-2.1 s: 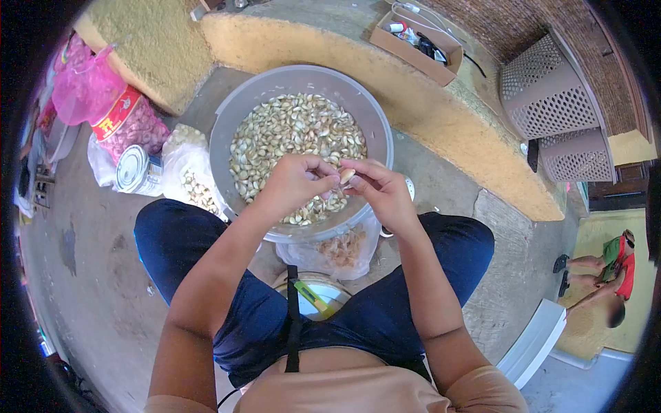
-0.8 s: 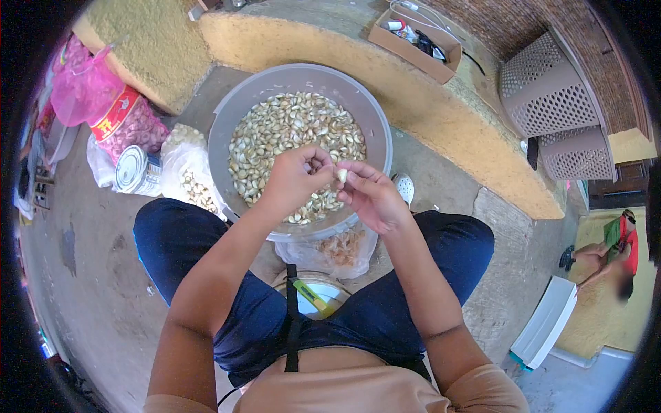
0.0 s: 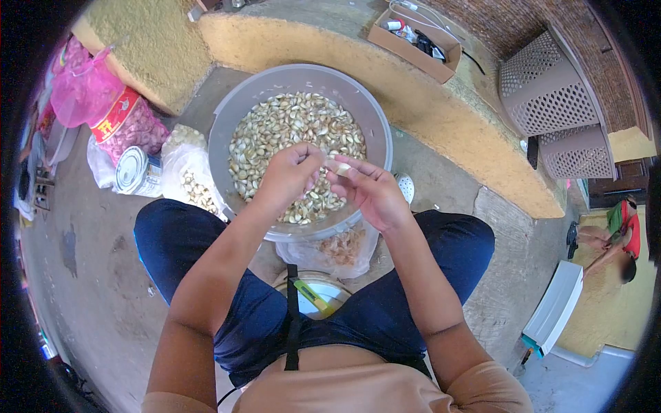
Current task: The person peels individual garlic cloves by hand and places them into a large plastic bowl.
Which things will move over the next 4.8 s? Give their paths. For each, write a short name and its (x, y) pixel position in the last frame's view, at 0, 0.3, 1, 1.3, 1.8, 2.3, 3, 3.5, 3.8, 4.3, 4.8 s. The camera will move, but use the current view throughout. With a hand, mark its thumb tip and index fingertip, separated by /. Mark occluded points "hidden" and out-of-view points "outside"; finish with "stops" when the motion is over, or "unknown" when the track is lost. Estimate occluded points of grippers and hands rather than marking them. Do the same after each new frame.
garlic clove: (343, 168) (345, 175) (346, 174) (364, 160) (363, 163) (347, 193) hidden hidden hidden hidden hidden
garlic clove: hidden hidden hidden hidden hidden hidden hidden (319, 201) (320, 205) (346, 180) (343, 180)
left hand: (323, 159)/(323, 163) (337, 175)/(330, 168) (337, 174)/(332, 182) (334, 176)/(328, 180) (352, 236)/(354, 230) (341, 252)/(350, 249) (327, 241)/(331, 239) (326, 186)/(337, 191) (327, 178)/(339, 185) (335, 178)/(333, 177) (331, 180)/(331, 177)
right hand: (350, 170)/(338, 159) (346, 174)/(340, 159) (348, 174)/(342, 166) (368, 159)/(360, 151) (365, 163)/(359, 156) (343, 189)/(343, 190) (225, 182)/(228, 175) (336, 194)/(333, 182) (324, 215)/(324, 198) (339, 190)/(353, 177) (340, 192)/(349, 176)

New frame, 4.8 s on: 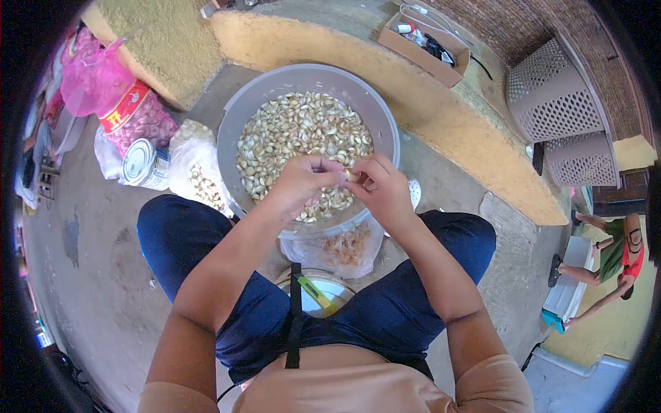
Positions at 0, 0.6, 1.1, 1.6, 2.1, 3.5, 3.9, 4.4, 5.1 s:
garlic clove: (351, 176) (345, 176) (346, 174) (352, 166) (358, 168) (358, 163) (377, 152) (366, 160) hidden
left hand: (339, 175)/(340, 173) (337, 174)/(336, 175) (331, 174)/(332, 178) (343, 173)/(336, 170) (339, 170)/(338, 176) (326, 155)/(327, 153) (343, 217)/(339, 214) (345, 224)/(346, 225) (311, 147)/(307, 132)
right hand: (347, 187)/(357, 172) (338, 187)/(347, 171) (351, 170)/(340, 167) (355, 164)/(350, 161) (367, 162)/(351, 165) (358, 167)/(350, 155) (376, 153)/(372, 142) (364, 166)/(361, 157) (241, 184)/(251, 173)

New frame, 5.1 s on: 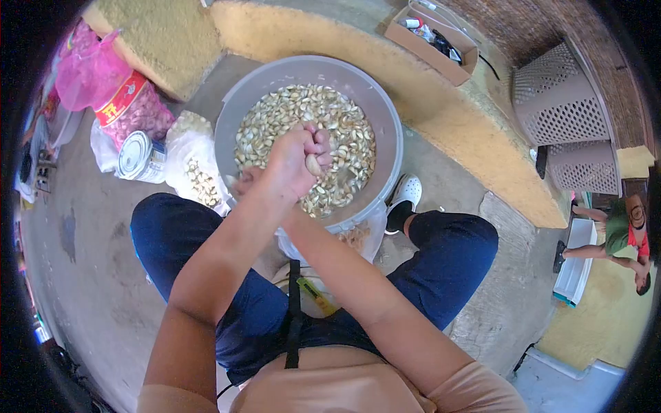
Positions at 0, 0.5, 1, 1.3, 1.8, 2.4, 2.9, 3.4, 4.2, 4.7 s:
garlic clove: (313, 164) (284, 151) (334, 157) (369, 154) (365, 156) (355, 168) (359, 189) (361, 179) (366, 171) (362, 169)
left hand: (315, 147)/(311, 130) (278, 129)/(272, 120) (324, 137)/(327, 128) (349, 158)/(357, 145) (347, 159)/(347, 155) (345, 174)/(334, 170) (348, 189)/(341, 185) (352, 185)/(342, 180) (359, 179)/(353, 175) (354, 175)/(345, 175)
right hand: (239, 181)/(249, 170) (310, 151)/(302, 155) (340, 172)/(339, 160) (377, 164)/(370, 156) (372, 164)/(364, 155) (360, 174)/(347, 163) (363, 191)/(351, 190) (368, 179)/(358, 173) (375, 164)/(362, 160) (358, 179)/(356, 167)

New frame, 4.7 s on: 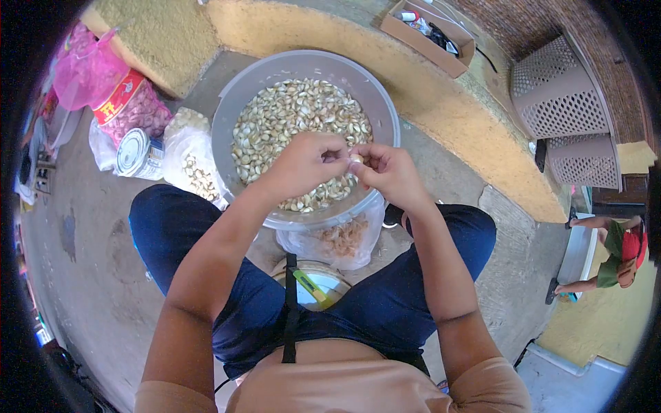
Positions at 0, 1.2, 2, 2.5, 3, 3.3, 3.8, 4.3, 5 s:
garlic clove: (355, 159) (369, 151) (353, 155) (355, 152) (347, 158) (349, 166) (351, 158) (349, 160) (355, 158)
left hand: (347, 165)/(338, 165) (325, 141)/(312, 145) (326, 147)/(334, 148) (344, 160)/(341, 158) (334, 155)/(332, 150) (329, 148)/(328, 146) (345, 155)/(346, 152) (337, 161)/(340, 152) (335, 151)/(336, 153)
right hand: (351, 169)/(350, 157) (372, 150)/(359, 138) (360, 150)/(353, 145) (360, 149)/(358, 145) (347, 162)/(346, 155) (352, 163)/(345, 156) (353, 162)/(350, 157) (350, 162)/(349, 156) (359, 157)/(354, 152)

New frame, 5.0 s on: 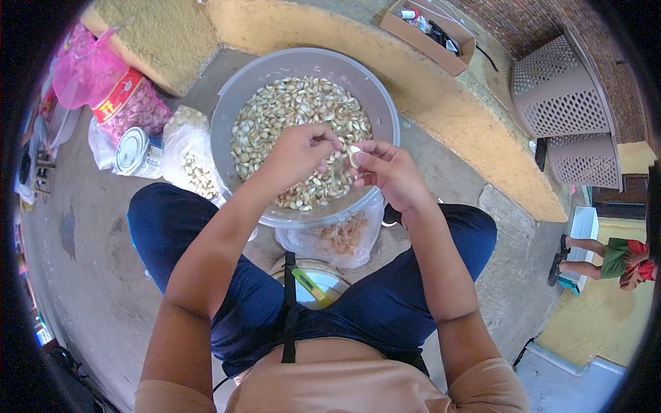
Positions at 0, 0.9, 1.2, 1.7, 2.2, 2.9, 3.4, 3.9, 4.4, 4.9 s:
garlic clove: (354, 156) (347, 157) (346, 154) (354, 145) (367, 144) (349, 158) hidden hidden hidden hidden
left hand: (334, 149)/(335, 150) (343, 156)/(334, 157) (340, 149)/(334, 151) (337, 150)/(337, 151) (337, 146)/(340, 148) (337, 160)/(331, 161) (333, 184)/(330, 179) (334, 172)/(329, 167) (327, 183)/(323, 178) (357, 232)/(347, 233)
right hand: (358, 155)/(353, 149) (345, 167)/(351, 155) (344, 166)/(349, 154) (357, 150)/(358, 142) (375, 141)/(356, 131) (357, 153)/(340, 146) (340, 189)/(338, 190) (230, 187)/(229, 177) (329, 163)/(321, 164) (376, 156)/(370, 155)

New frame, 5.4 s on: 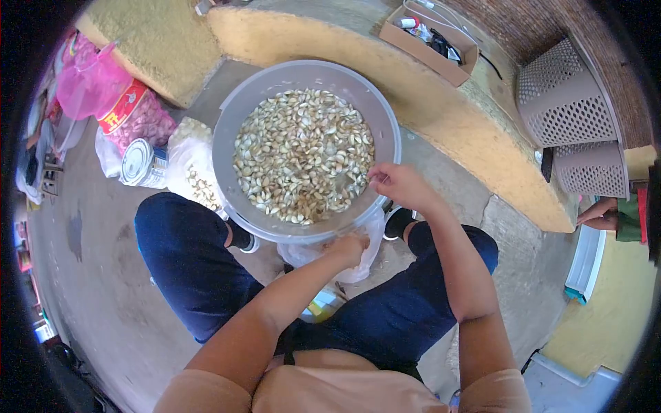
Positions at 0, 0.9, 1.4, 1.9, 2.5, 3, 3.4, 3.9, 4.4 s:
handful of garlic cloves: hidden hidden hidden hidden (310, 173) (315, 190) (305, 214) (296, 219) (298, 192)
garlic clove: hidden hidden hidden hidden hidden (334, 177) (342, 195) (312, 207) (322, 197)
left hand: (357, 255)/(363, 247) (278, 178)/(281, 178) (282, 169)/(281, 170) (296, 182)/(297, 177) (302, 168)/(304, 163) (301, 186)/(313, 181) (302, 188)/(313, 195) (305, 209)/(308, 199) (313, 198)/(314, 193)
right hand: (374, 185)/(373, 177) (379, 163)/(375, 154) (374, 166)/(369, 158) (369, 166)/(365, 158) (355, 174)/(354, 167) (337, 187)/(335, 176) (346, 204)/(338, 192) (318, 213)/(316, 207) (323, 206)/(328, 196)

